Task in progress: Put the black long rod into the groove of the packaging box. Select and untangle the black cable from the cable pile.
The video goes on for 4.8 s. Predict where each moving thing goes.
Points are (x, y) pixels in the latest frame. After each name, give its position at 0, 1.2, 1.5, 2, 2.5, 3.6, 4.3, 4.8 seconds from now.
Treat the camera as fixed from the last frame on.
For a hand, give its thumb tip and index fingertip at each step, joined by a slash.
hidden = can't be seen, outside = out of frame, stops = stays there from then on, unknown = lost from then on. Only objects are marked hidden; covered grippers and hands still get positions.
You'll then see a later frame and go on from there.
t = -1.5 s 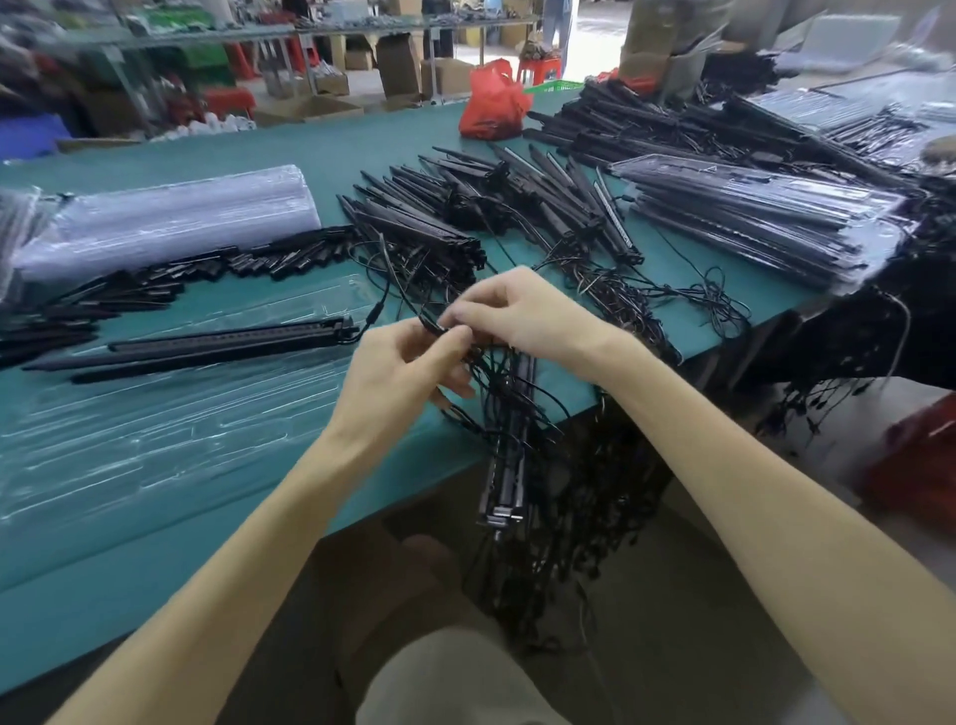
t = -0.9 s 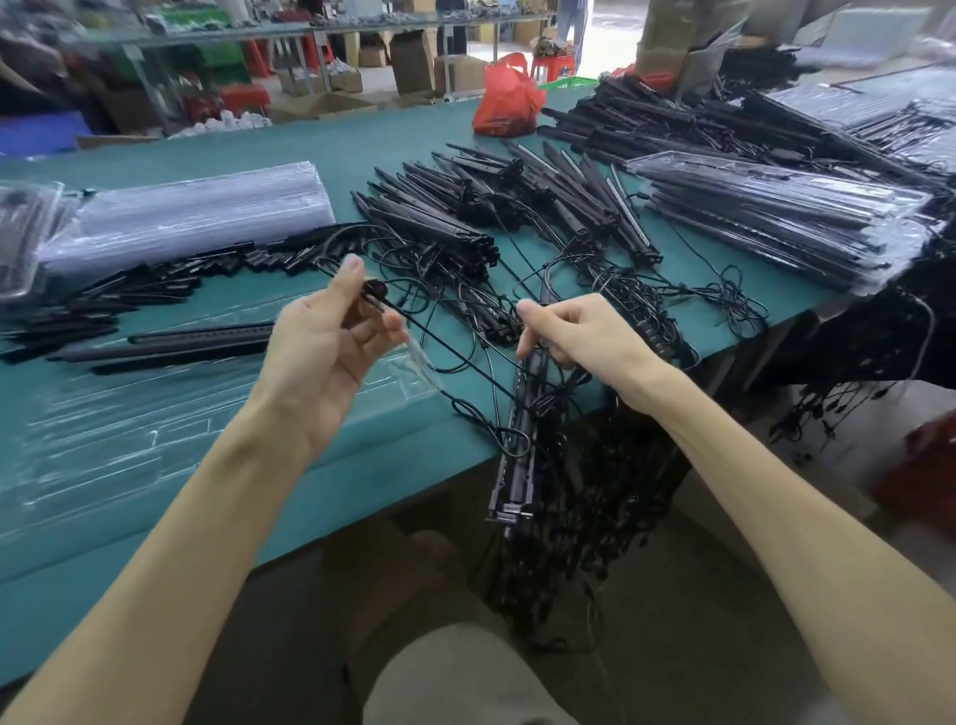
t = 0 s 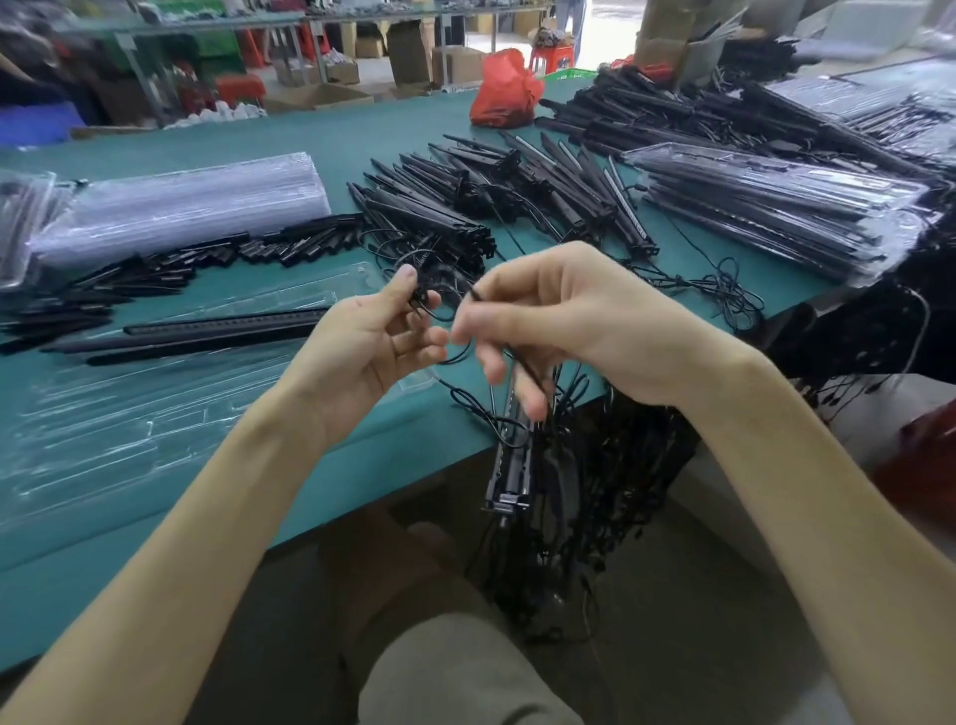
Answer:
black folding light bar bundle: (202, 335) (202, 335) (202, 335) (202, 335) (193, 326) (201, 325) (165, 341) (120, 345)
black cable with inline controller: (463, 306) (434, 328) (421, 318) (388, 144) (394, 356) (389, 378) (418, 332) (430, 351)
left hand: (415, 270)/(440, 304) (283, 225)/(301, 233) (233, 233)/(251, 242) (250, 287)/(270, 289) (244, 344)/(256, 314) (247, 334)/(232, 310) (211, 350)/(206, 330) (183, 352)/(177, 316)
right hand: (474, 334)/(468, 353) (442, 303)/(410, 361) (438, 324)/(393, 339) outside/(333, 3) (375, 203)/(360, 216) (323, 288)/(338, 269) (385, 220)/(379, 222) (390, 285)/(424, 224)

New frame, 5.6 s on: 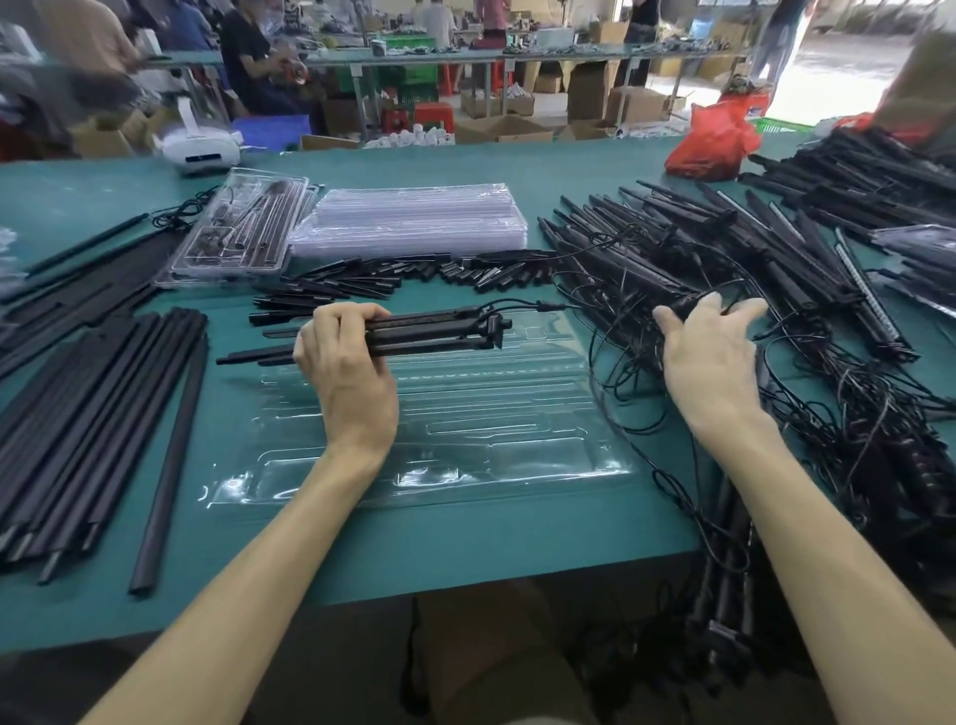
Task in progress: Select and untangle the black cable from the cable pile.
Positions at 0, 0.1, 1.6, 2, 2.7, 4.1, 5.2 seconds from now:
black folding light bar bundle: (366, 336) (371, 336) (364, 345) (349, 356) (347, 345) (421, 354) (425, 399)
black cable with inline controller: (627, 419) (627, 420) (592, 417) (574, 443) (438, 480) (446, 480) (449, 478)
left hand: (355, 357)/(375, 315) (359, 354)/(378, 314) (367, 325)/(370, 295) (382, 311)/(380, 304) (367, 308)/(410, 322) (438, 339)/(446, 342) (307, 433)/(304, 396)
right hand: (669, 306)/(706, 316) (657, 298)/(692, 316) (555, 315)/(536, 351) (519, 371)/(514, 359) (489, 388)/(494, 342) (538, 365)/(550, 351) (567, 378)/(544, 366)

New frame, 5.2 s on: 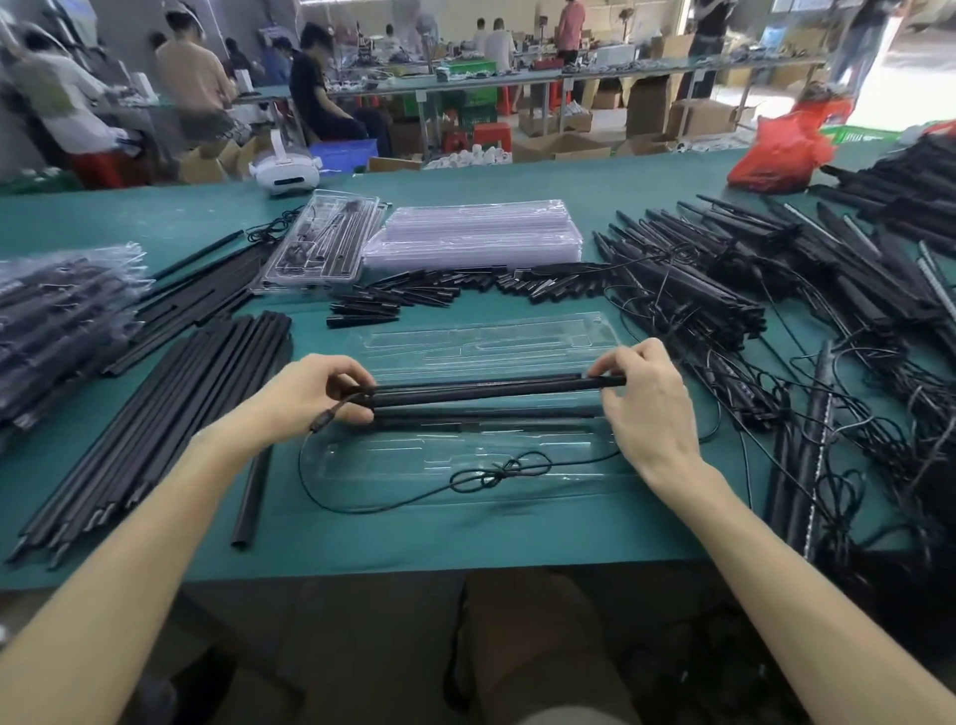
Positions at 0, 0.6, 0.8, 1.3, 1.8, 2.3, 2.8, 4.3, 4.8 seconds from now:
black folding light bar bundle: (481, 398) (470, 409) (464, 407) (466, 419) (468, 419) (463, 419) (461, 416) (600, 307) (669, 326)
black cable with inline controller: (500, 472) (500, 479) (500, 480) (500, 479) (499, 482) (499, 482) (496, 477) (555, 412) (634, 376)
long black rod: (258, 460) (258, 460) (258, 460) (258, 460) (258, 460) (258, 460) (258, 460) (279, 442) (367, 399)
left hand: (375, 424)/(373, 391) (343, 424)/(358, 406) (337, 419)/(357, 406) (340, 419)/(364, 404) (472, 422)/(477, 414) (504, 445)/(498, 439) (452, 375)/(451, 378) (282, 406)/(269, 397) (396, 364)/(393, 338)
right hand: (616, 386)/(594, 372) (592, 394)/(584, 386) (574, 385)/(578, 380) (565, 392)/(575, 393) (566, 391)/(573, 393) (566, 391)/(574, 394) (531, 422)/(536, 408) (637, 337)/(652, 324) (674, 356)/(688, 337)

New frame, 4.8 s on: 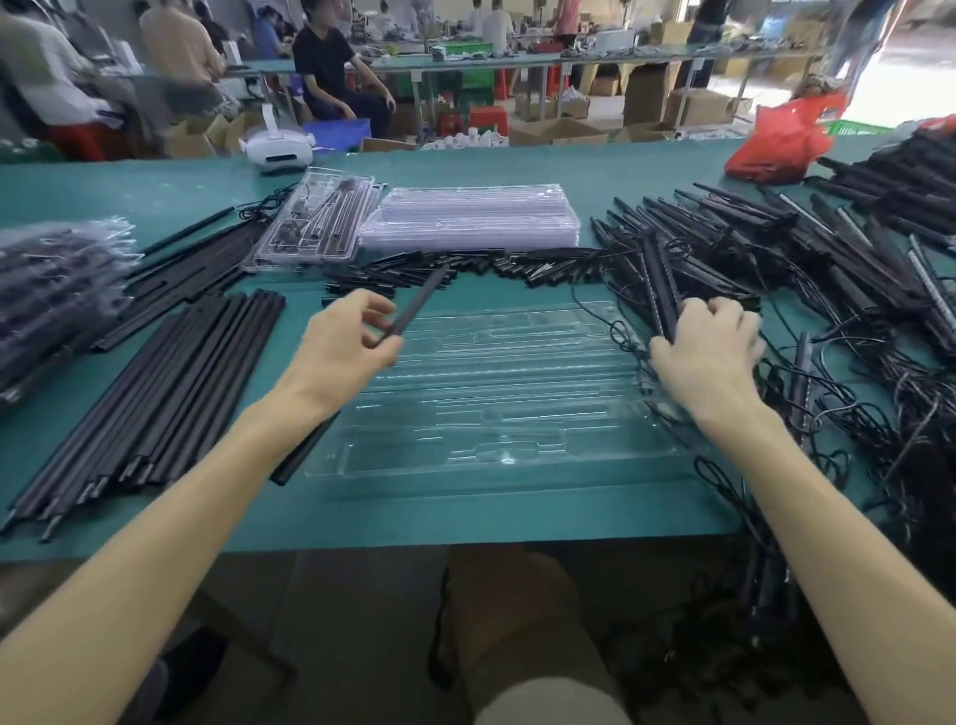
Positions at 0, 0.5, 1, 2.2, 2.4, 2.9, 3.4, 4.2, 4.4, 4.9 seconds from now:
black folding light bar bundle: (668, 306) (654, 332) stops
black cable with inline controller: (635, 351) (612, 329) stops
long black rod: (363, 374) (409, 391) (397, 386) (518, 243) (493, 190) (514, 230) (461, 364) (456, 380) (455, 377) (448, 372)
clear plastic clamshell box: (496, 392) (478, 396) (461, 389) (458, 379) stops
left hand: (391, 341)/(389, 315) (424, 387)/(446, 369) (409, 385)/(429, 374) (489, 262)/(501, 251) (491, 246)/(495, 231) (496, 245)/(505, 210) (467, 368)/(478, 357) (471, 377)/(482, 367) (471, 370)/(481, 367) (479, 367)/(474, 365)
right hand: (670, 338)/(685, 320) (527, 403)/(534, 357) (593, 368)/(595, 344) (578, 360)/(574, 349) (579, 365)/(576, 345) (609, 367)/(588, 338) (637, 377)/(621, 337) (604, 374)/(571, 355) (592, 370)/(569, 352) (556, 324)/(548, 314)

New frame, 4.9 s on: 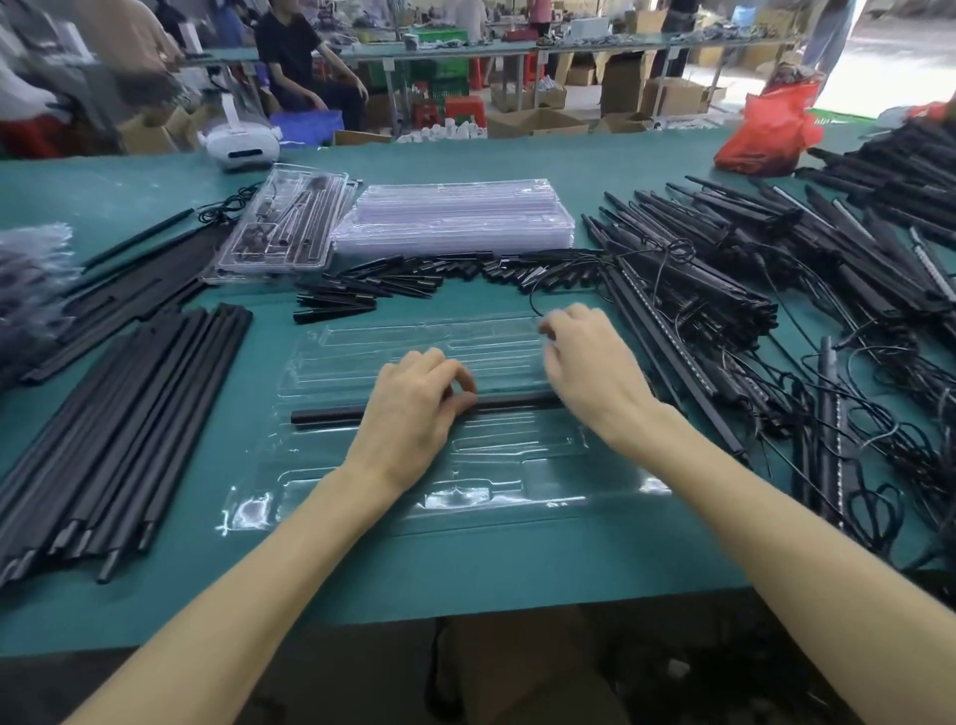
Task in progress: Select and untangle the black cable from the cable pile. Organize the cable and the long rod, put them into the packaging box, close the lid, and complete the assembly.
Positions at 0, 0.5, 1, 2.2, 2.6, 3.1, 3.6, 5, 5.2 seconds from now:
black folding light bar bundle: (665, 347) (665, 347) (665, 347) (665, 347) (648, 318) (643, 294) (504, 313) (477, 361) (463, 400)
black cable with inline controller: (535, 306) (535, 306) (535, 306) (535, 306) (535, 306) (619, 356) (666, 382) (593, 342) (574, 353)
short black pointed stake: hidden (534, 267) (497, 279) (509, 426) (501, 431) stops
left hand: (473, 393)/(468, 390) (475, 393)/(459, 399) (472, 394)/(456, 400) (475, 379)/(456, 392) (476, 382)/(459, 391) (470, 375)/(454, 390) (436, 335)/(454, 377) (337, 362)/(351, 344) (312, 371)/(343, 375)
right hand: (557, 341)/(546, 328) (536, 314)/(525, 283) (503, 251)/(509, 252) (543, 404)/(535, 402) (636, 324)/(674, 313) (643, 313)/(666, 305) (550, 348)/(551, 328) (526, 379)/(531, 363) (509, 406)/(505, 384)

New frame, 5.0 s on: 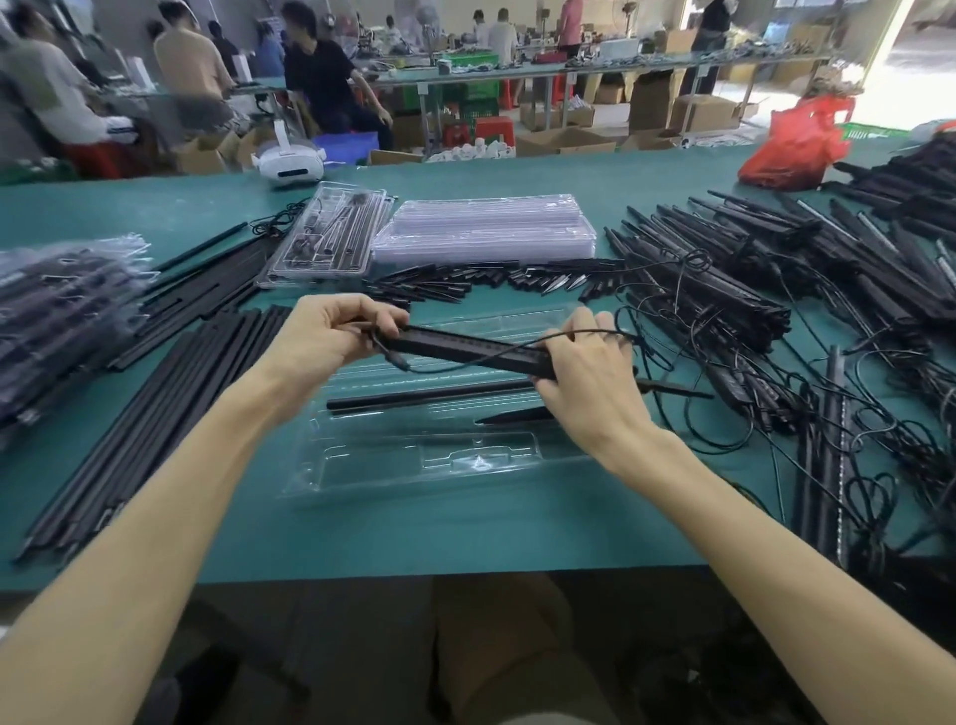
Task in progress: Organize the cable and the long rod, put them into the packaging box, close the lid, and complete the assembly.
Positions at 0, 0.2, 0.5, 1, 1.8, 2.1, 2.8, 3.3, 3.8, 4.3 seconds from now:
black folding light bar bundle: (500, 356) (486, 393) (484, 393) (496, 402) (475, 403) stops
black cable with inline controller: (605, 336) (589, 347) (584, 350) (614, 338) (542, 406) (542, 406) (542, 406) (524, 405) (546, 436) (518, 441)
left hand: (377, 352)/(391, 335) (354, 360)/(382, 363) (456, 404)/(463, 380) (450, 413)/(454, 396) (470, 409)/(474, 394) (468, 414)/(473, 397) (459, 405)/(466, 389) (456, 403)/(464, 392) (456, 399)/(453, 396) (462, 398)/(456, 397)
right hand: (545, 371)/(549, 357) (528, 396)/(525, 377) (477, 416)/(492, 358) (578, 367)/(575, 351) (601, 364)/(578, 337) (583, 381)/(574, 384) (558, 388)/(561, 380) (528, 407)/(524, 390) (596, 407)/(591, 404) (606, 377)/(592, 368)

